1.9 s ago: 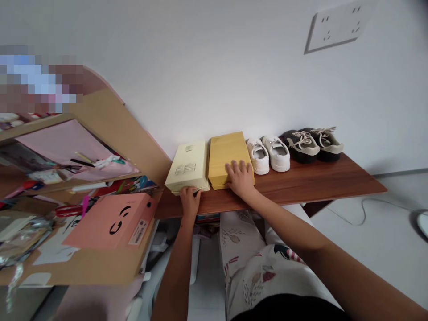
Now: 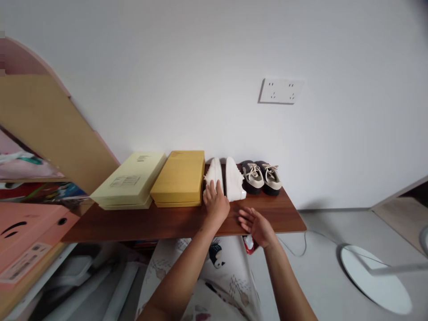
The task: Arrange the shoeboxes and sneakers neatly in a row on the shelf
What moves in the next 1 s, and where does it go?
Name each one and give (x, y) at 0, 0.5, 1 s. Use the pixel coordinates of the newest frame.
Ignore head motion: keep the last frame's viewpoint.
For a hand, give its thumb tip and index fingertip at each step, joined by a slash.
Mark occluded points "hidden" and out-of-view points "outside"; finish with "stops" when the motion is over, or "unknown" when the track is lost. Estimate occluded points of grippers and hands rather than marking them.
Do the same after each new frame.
left hand: (223, 200)/(219, 183) (265, 187)/(264, 180) (258, 188)/(251, 176)
right hand: (253, 208)/(246, 209) (269, 183)/(281, 177) (286, 183)/(293, 181)

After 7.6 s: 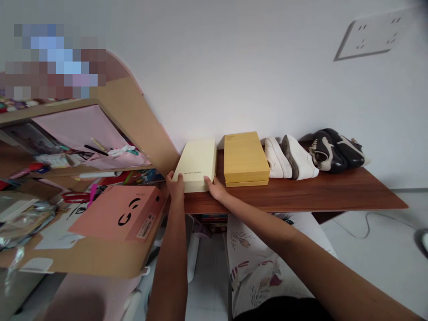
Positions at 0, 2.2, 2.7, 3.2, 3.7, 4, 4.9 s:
left hand: (180, 175)/(173, 172) (235, 172)/(229, 164) (233, 175)/(226, 167) (227, 177)/(229, 177) (226, 173)/(220, 171) (226, 171)/(220, 169) (271, 181)/(266, 173)
right hand: (205, 176)/(209, 176) (256, 175)/(247, 177) (254, 160)/(251, 152) unknown

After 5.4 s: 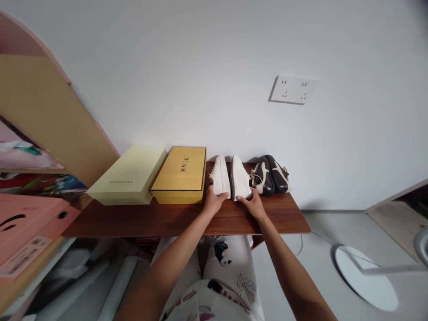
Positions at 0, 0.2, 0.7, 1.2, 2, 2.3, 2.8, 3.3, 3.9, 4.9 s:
right hand: (238, 198)/(247, 188) (238, 197)/(244, 189) (240, 199)/(244, 188) (239, 193)/(240, 184) (238, 194)/(236, 184) (237, 190)/(239, 179) (280, 185)/(285, 181) (279, 188)/(283, 181) (281, 194)/(280, 185) (247, 220)/(244, 216)

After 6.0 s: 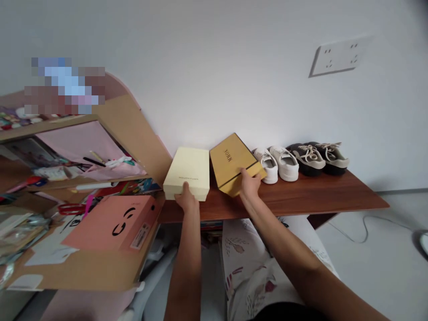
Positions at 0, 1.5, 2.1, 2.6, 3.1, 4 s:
left hand: (185, 182)/(180, 185) (222, 195)/(218, 190) (275, 171)/(271, 166) (264, 168)/(255, 166) (281, 174)/(263, 165) (325, 172)/(322, 158)
right hand: (242, 167)/(248, 169) (250, 202)/(248, 198) (284, 169)/(297, 162) (303, 163)/(294, 165) (311, 172)/(307, 183) (354, 159)/(355, 161)

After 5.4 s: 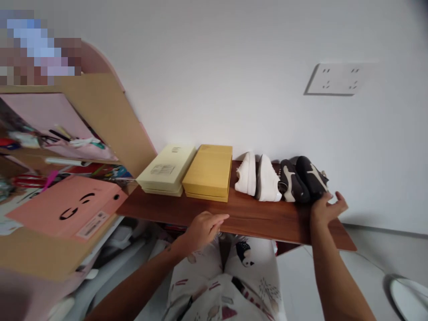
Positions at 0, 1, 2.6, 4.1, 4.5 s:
cream shoebox: (167, 169) (167, 169) (161, 170) (156, 169) (161, 168)
left hand: (220, 223)/(229, 218) (135, 198)/(134, 194) (129, 178)/(145, 180) unknown

